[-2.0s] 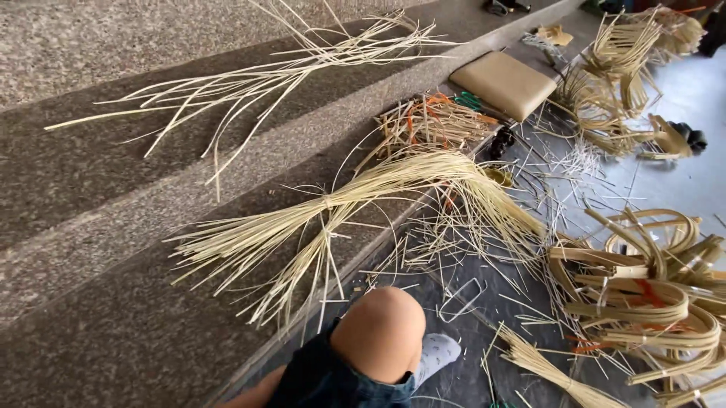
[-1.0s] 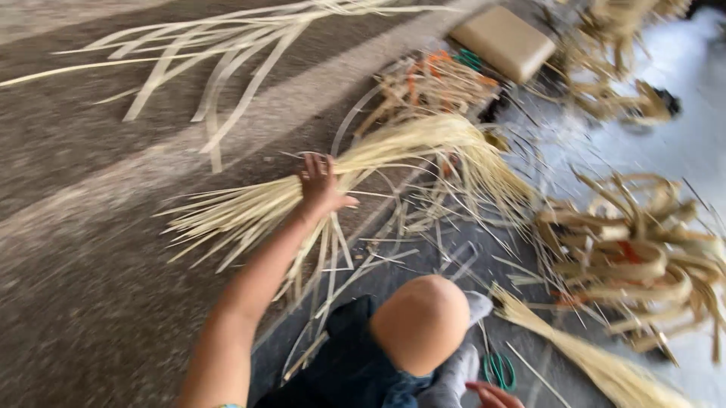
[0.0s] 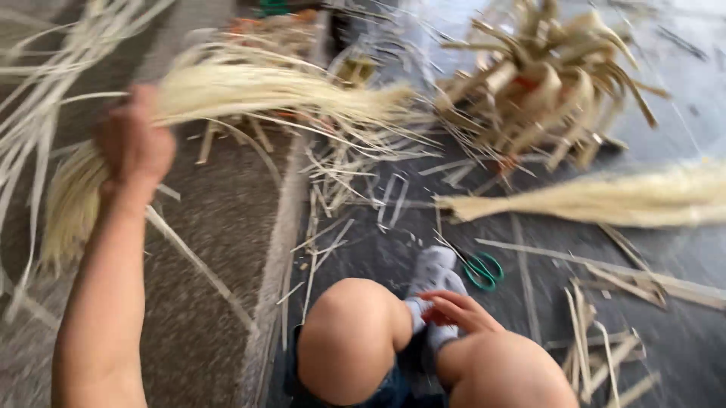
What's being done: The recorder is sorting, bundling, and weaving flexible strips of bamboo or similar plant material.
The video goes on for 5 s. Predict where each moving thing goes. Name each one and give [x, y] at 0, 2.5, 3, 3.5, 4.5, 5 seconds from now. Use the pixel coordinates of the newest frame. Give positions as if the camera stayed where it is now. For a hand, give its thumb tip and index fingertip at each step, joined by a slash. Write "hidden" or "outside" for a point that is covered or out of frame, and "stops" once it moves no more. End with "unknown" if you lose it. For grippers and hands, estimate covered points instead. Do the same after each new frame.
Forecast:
large tied bundle of long thin pale strips: [210, 93] [234, 232] [220, 195] [229, 168] stops
left hand: [146, 119]/[148, 113] [331, 178]/[333, 174] [338, 186]/[337, 179] [341, 188]/[339, 179] [347, 194]/[347, 187] [292, 142]/[269, 129]

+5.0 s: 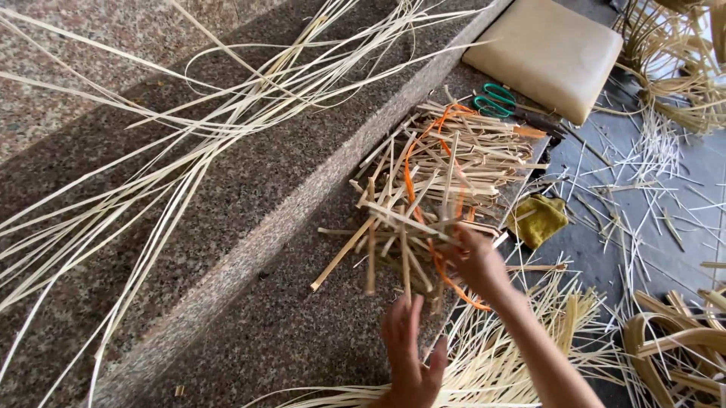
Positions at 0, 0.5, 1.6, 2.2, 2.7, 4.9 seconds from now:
handful of short flat bamboo sticks: hidden hidden [475, 193] [468, 190] [539, 196] outside
left hand: [445, 339]/[420, 300] [432, 322]/[392, 283] [445, 332]/[419, 288] [449, 336]/[433, 292] [445, 335]/[427, 290] [456, 357]/[454, 358]
right hand: [442, 249]/[441, 237] [446, 224]/[443, 217] [446, 230]/[461, 188] [472, 198]/[472, 190] [542, 208]/[549, 211] outside

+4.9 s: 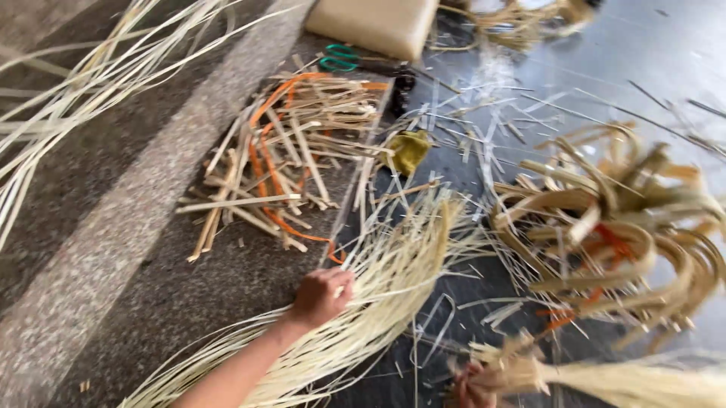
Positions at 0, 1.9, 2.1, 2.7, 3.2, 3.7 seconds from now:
handful of short flat bamboo sticks: [505, 368] outside outside outside outside outside
left hand: [351, 281]/[350, 282] outside outside unknown
right hand: [466, 383]/[468, 378] outside outside outside outside outside

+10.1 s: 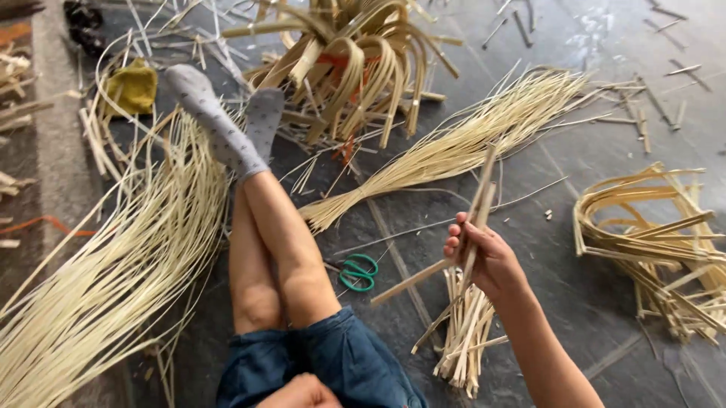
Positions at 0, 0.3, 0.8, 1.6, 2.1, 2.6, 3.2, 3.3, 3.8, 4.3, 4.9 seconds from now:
a few short bamboo offcuts: [471, 232] [389, 238] [352, 253] hidden hidden hidden hidden hidden hidden hidden hidden
big bunch of curved bamboo strips with orange tie: [340, 59] [340, 59] [340, 59] [340, 59] [340, 59] [330, 60] [340, 68] [341, 65] [342, 63] [351, 82] [359, 88]
small bundle of wide curved bamboo strips: hidden hidden hidden hidden hidden hidden hidden hidden [240, 124] [240, 124] [265, 139]
left hand: [319, 402]/[323, 374] [347, 375]/[348, 344] [310, 353]/[313, 339] [319, 357]/[305, 337] [306, 276]/[283, 254] [303, 274]/[294, 260] [314, 282]/[308, 275] [314, 282]/[309, 274] [305, 283]/[300, 270] [291, 280]/[288, 264] [299, 280]/[294, 267]
right hand: [470, 225]/[458, 219] [388, 255]/[374, 251] [372, 282]/[367, 282] [322, 314]/[323, 283] [333, 203]/[329, 201] [329, 111]/[336, 112] [313, 79]/[308, 77] [313, 81]/[310, 84] [352, 113]/[344, 112] [362, 153]/[363, 148] [289, 152]/[285, 148]

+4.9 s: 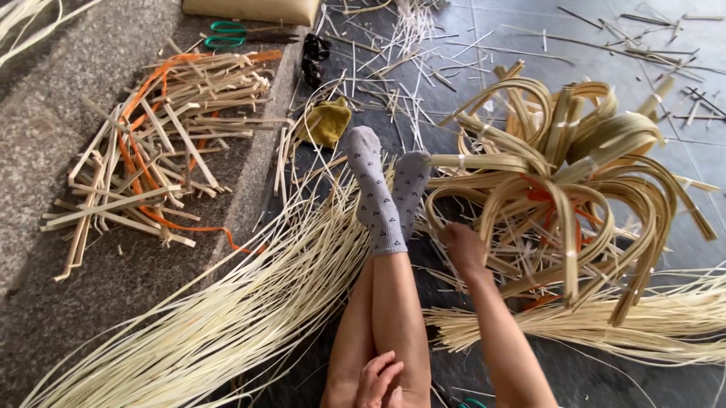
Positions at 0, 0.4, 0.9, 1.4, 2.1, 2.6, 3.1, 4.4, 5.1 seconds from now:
small bundle of wide curved bamboo strips: [440, 221] [489, 209] [376, 272] outside outside outside outside outside outside
left hand: [397, 387]/[398, 367] [398, 377]/[394, 355] [400, 268]/[396, 260] outside outside outside outside outside outside
right hand: [449, 233]/[445, 227] [505, 215]/[504, 207] [450, 304]/[440, 292] [421, 315]/[424, 321] [448, 265]/[457, 272] unknown

